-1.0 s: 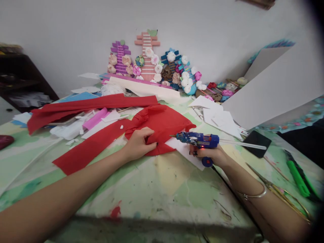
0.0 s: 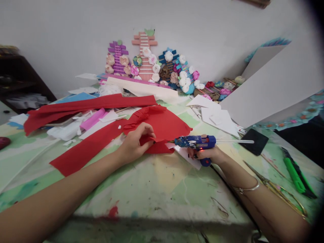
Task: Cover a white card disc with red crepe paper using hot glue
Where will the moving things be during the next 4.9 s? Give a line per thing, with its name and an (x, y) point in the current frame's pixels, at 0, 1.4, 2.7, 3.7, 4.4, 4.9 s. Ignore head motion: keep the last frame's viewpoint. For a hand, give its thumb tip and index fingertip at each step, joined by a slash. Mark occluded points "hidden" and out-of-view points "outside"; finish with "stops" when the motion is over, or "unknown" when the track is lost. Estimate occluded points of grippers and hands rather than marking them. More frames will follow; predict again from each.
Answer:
blue hot glue gun: (197, 142) (172, 152) (222, 140) (215, 147) stops
left hand: (151, 139)/(152, 134) (142, 138)/(147, 137) (146, 140)/(152, 142) (151, 136)/(151, 136) (153, 143)/(151, 143) (153, 147)/(147, 148)
right hand: (197, 157)/(191, 155) (171, 161)/(168, 157) (210, 150)/(211, 146) (157, 169)/(154, 160) (159, 139)/(159, 143) (161, 138)/(161, 141)

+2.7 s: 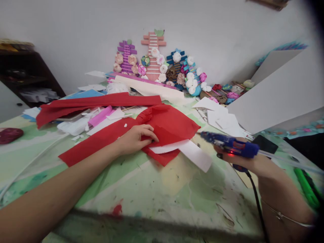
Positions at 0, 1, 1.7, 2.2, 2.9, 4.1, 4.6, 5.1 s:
white card disc with handle, covered in red crepe paper: (168, 129) (168, 127) (164, 123) (164, 124) (163, 124) (163, 123) (162, 123) (164, 125)
blue hot glue gun: (232, 145) (222, 152) stops
left hand: (152, 140)/(158, 143) (157, 137)/(157, 137) (159, 144)/(156, 143) (158, 148)/(153, 148) (162, 145)/(157, 143) (161, 143)/(160, 143) (170, 144)/(163, 142) (168, 142)/(162, 142)
right hand: (218, 155)/(219, 151) (162, 171)/(160, 161) (165, 140)/(165, 144) (167, 139)/(166, 142) (174, 136)/(171, 134) (171, 139)/(168, 141) (169, 139)/(168, 142) (211, 138)/(210, 137)

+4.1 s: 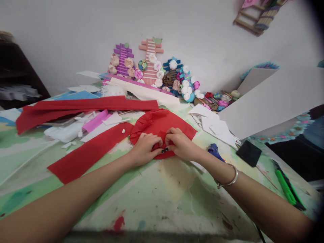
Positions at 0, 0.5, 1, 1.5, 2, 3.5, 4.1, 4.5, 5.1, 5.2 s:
blue hot glue gun: (215, 152) (215, 152) (215, 152) (216, 155) (256, 151) (227, 148) (227, 150) (218, 154) (223, 159) (223, 159)
left hand: (160, 149)/(160, 149) (169, 150)/(162, 148) (167, 149)/(162, 149) (167, 147)/(161, 149) (167, 149)/(160, 149) (162, 149)/(163, 149) (161, 149)/(170, 152) (160, 148)/(172, 150) (164, 148)/(170, 127) (165, 148)/(166, 124)
right hand: (170, 145)/(168, 148) (168, 145)/(167, 148) (209, 145)/(208, 144) (216, 162)/(219, 160) (238, 155)/(235, 161) (222, 156)/(215, 159) (224, 159)/(229, 159) (221, 160)/(223, 159) (181, 153)/(180, 146) (178, 150)/(177, 139)

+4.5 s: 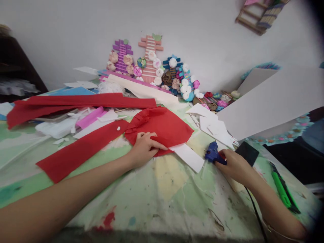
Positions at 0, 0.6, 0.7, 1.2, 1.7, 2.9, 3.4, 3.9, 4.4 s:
white card disc with handle, covered in red crepe paper: (160, 130) (160, 130) (160, 130) (160, 129) (161, 133) (164, 124) (165, 111) (181, 101) (174, 113)
blue hot glue gun: (214, 154) (220, 161) stops
left hand: (155, 147)/(167, 149) (159, 147)/(165, 125) (160, 147)/(162, 122) (154, 150)/(156, 149) (151, 154)/(156, 158) (149, 146)/(162, 142) (157, 133)/(172, 129) (151, 114)/(155, 113) (151, 120)/(151, 112)
right hand: (216, 160)/(219, 160) (176, 152)/(174, 145) (172, 149)/(172, 138) (168, 150)/(165, 150) (170, 158)/(164, 158) (183, 149)/(184, 132) (186, 149)/(183, 128) (196, 144)/(187, 141) (206, 131)/(197, 129)

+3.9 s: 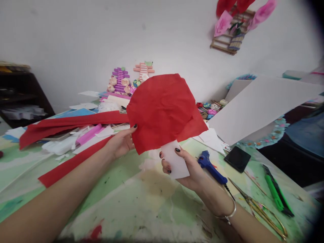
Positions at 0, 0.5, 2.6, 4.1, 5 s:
white card disc with handle, covered in red crepe paper: (163, 115) (159, 125) (157, 141) (157, 141) (153, 140)
left hand: (139, 128)/(145, 127) (140, 133)/(142, 126) (136, 130)/(143, 128) (159, 151)/(161, 150) (148, 134)/(154, 137)
right hand: (175, 150)/(169, 148) (185, 139)/(179, 137) (180, 145)/(181, 145) (179, 147)/(177, 150) (175, 145)/(175, 154)

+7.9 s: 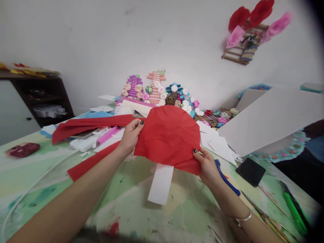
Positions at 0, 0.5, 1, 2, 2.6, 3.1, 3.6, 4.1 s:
white card disc with handle, covered in red crepe paper: (169, 140) (163, 148) (164, 148) (164, 147) (172, 137) (179, 134) (179, 133) (177, 136)
left hand: (147, 122)/(144, 128) (141, 121)/(139, 122) (142, 122)/(138, 125) (138, 120)/(141, 121) (143, 123)/(148, 126) (152, 130)/(155, 130) (151, 135)/(152, 130) (156, 143)/(158, 138)
right hand: (192, 149)/(191, 145) (187, 153)/(186, 146) (188, 152)/(186, 146) (188, 153)/(187, 147) (193, 149)/(193, 144) (197, 147)/(197, 142) (197, 148)/(198, 142) (195, 149)/(196, 145)

